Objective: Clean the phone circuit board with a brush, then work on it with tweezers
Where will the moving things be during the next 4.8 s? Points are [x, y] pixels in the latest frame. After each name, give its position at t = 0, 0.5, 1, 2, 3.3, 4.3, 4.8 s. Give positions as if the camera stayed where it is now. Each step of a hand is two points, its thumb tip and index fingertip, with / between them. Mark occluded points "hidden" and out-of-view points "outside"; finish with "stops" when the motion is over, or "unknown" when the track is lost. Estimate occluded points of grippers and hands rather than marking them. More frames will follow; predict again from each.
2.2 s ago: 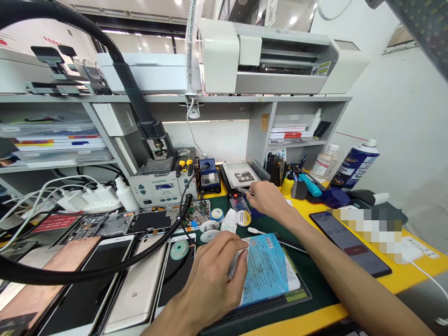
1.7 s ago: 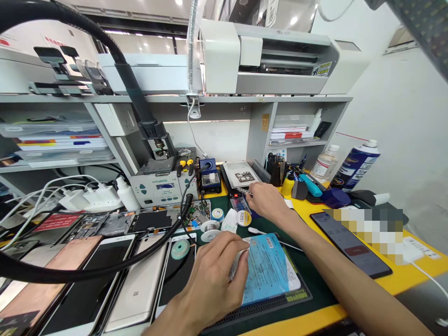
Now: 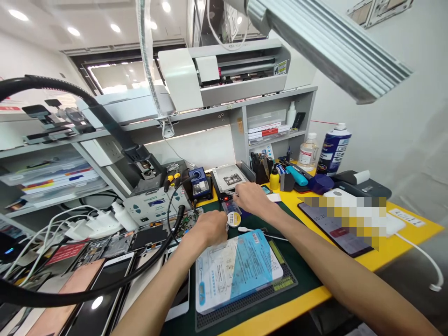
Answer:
metal tweezers: [232, 192] hidden hidden hidden [216, 206] [228, 198] [234, 189]
white cleaning cloth: [218, 227] [220, 228] [217, 233] [214, 233] [194, 223] [209, 231] [218, 231]
left hand: [230, 233]/[223, 230] [212, 221]/[212, 229] [212, 227]/[212, 236] [209, 228]/[211, 233] [179, 215]/[177, 218] [193, 218]/[192, 222] [203, 215]/[210, 218]
right hand: [236, 195]/[240, 197] [239, 195]/[237, 196] [239, 195]/[233, 192] [235, 197]/[230, 196] [221, 216]/[219, 210] [219, 218]/[227, 223] [226, 203]/[245, 205]

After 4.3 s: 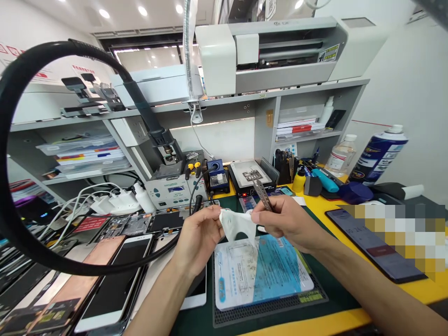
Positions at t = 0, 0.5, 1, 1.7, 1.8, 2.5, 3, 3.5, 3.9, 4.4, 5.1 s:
metal tweezers: [262, 195] [267, 186] [255, 209] [249, 215] [249, 216] [253, 215] [254, 216] [249, 221] [247, 217] [245, 231] [241, 237]
white cleaning cloth: [238, 227] [247, 228] [226, 222] [228, 217] [228, 217] [199, 215] [219, 220] [227, 223] [210, 217] [225, 225] [225, 229]
left hand: [220, 210]/[220, 215] [232, 209]/[239, 213] [217, 203]/[224, 200] [226, 214]/[227, 209] [227, 211]/[228, 212] [197, 200]/[199, 209] [212, 207]/[219, 210] [224, 213]/[222, 217] [204, 206]/[206, 207] [217, 211]/[219, 209] [223, 217]/[225, 215]
right hand: [252, 215]/[259, 221] [258, 200]/[278, 205] [250, 214]/[269, 227] [246, 219]/[254, 229] [246, 219]/[254, 229] [250, 219]/[256, 229] [250, 221]/[255, 230] [246, 226]/[253, 236] [244, 224]/[258, 240] [243, 229]/[250, 258] [239, 233]/[244, 265]

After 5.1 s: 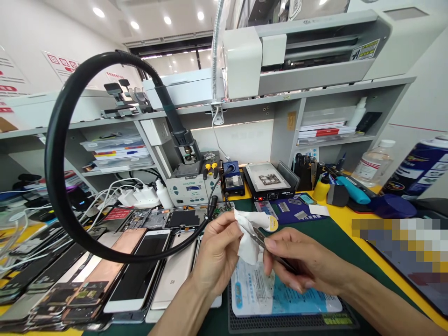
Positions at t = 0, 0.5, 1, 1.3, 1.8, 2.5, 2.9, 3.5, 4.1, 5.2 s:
metal tweezers: [263, 244] [264, 235] [266, 230] [268, 223] [267, 230] [266, 234] [266, 233] [284, 217] [291, 205] [286, 211]
white cleaning cloth: [248, 233] [246, 231] [234, 225] [232, 221] [244, 222] [250, 224] [251, 224] [267, 255] [270, 241] [268, 254]
left hand: [246, 221]/[247, 219] [243, 220]/[241, 225] [228, 213]/[226, 219] [223, 209]/[225, 209] [233, 210]/[240, 208] [245, 216]/[245, 209] [243, 215]/[244, 211] [258, 236]/[258, 228] [253, 224]/[255, 231] [266, 240]/[271, 248]
right hand: [262, 239]/[266, 273] [262, 241]/[256, 231] [266, 238]/[261, 239] [265, 228]/[262, 245] [264, 235]/[271, 257] [264, 236]/[262, 263] [264, 239]/[260, 263] [268, 235]/[273, 239] [279, 219]/[286, 226] [270, 225]/[271, 234]

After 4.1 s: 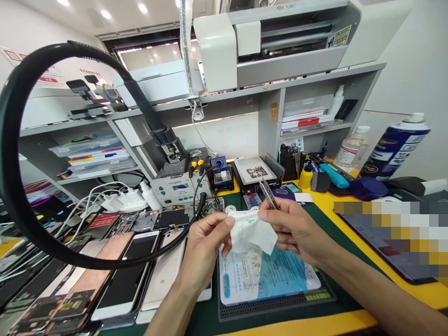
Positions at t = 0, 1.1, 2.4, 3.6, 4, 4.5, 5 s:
metal tweezers: [270, 195] [265, 202] [248, 222] [250, 235] [252, 231] [252, 238] [250, 240]
white cleaning cloth: [251, 232] [249, 245] [235, 228] [224, 232] [213, 221] [230, 236] [237, 232]
left hand: [233, 218]/[237, 224] [247, 231]/[253, 239] [233, 218]/[236, 219] [215, 215]/[217, 221] [199, 206]/[203, 209] [218, 215]/[223, 214] [231, 224]/[233, 224]
right hand: [257, 210]/[266, 216] [250, 217]/[253, 225] [243, 228]/[248, 253] [245, 230]/[258, 261] [253, 229]/[271, 263] [250, 234]/[267, 271] [247, 234]/[264, 274]

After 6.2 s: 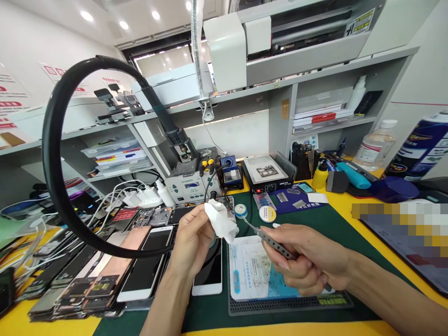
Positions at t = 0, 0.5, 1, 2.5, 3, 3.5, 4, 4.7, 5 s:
metal tweezers: [273, 243] [272, 209] [280, 206] [299, 186] [305, 171] [304, 170] [285, 200] [302, 216] [302, 216]
white cleaning cloth: [221, 221] [244, 236] [255, 237] [279, 223] [255, 201] [256, 223] [252, 225] stops
black and white toothbrush: [326, 246] [326, 246] [326, 246] [326, 246] [326, 246] [326, 246] [326, 246] [327, 239] [339, 160]
left hand: [213, 207]/[217, 207] [238, 223]/[239, 226] [249, 224]/[253, 225] [289, 209]/[277, 209] [264, 189]/[254, 190] [255, 220]/[252, 222] [252, 218]/[244, 220] [242, 227]/[239, 229] [247, 233]/[245, 235]
right hand: [261, 226]/[288, 263] [261, 228]/[259, 222] [264, 227]/[274, 225] [286, 203]/[292, 204] [295, 185]/[296, 186] [300, 183]/[303, 192] [294, 208]/[296, 211] [310, 233]/[308, 231] [337, 157]/[331, 159]

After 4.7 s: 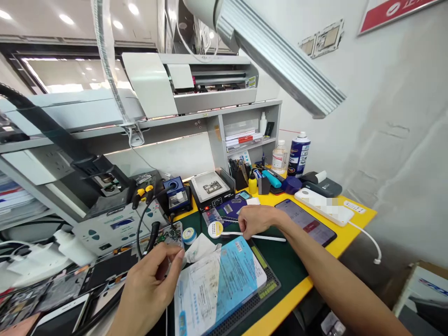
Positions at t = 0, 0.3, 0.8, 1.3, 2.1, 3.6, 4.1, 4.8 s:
black and white toothbrush: [258, 237] [253, 172] [237, 150] [236, 154] [230, 155] [221, 162] stops
white solder wire spool: hidden hidden hidden hidden hidden [154, 275] [166, 233] [176, 229]
left hand: [184, 256]/[183, 259] [188, 261]/[188, 264] [187, 262]/[188, 264] [186, 263]/[188, 266] [178, 261]/[180, 260] [121, 250]/[124, 252] [121, 254]/[125, 251] [132, 252]/[133, 246]
right hand: [249, 236]/[247, 234] [253, 170]/[251, 171] [233, 147]/[236, 146] [232, 150]/[235, 147] [233, 157]/[236, 153] [175, 270]/[163, 256] [177, 231]/[178, 221] [187, 224]/[185, 215]

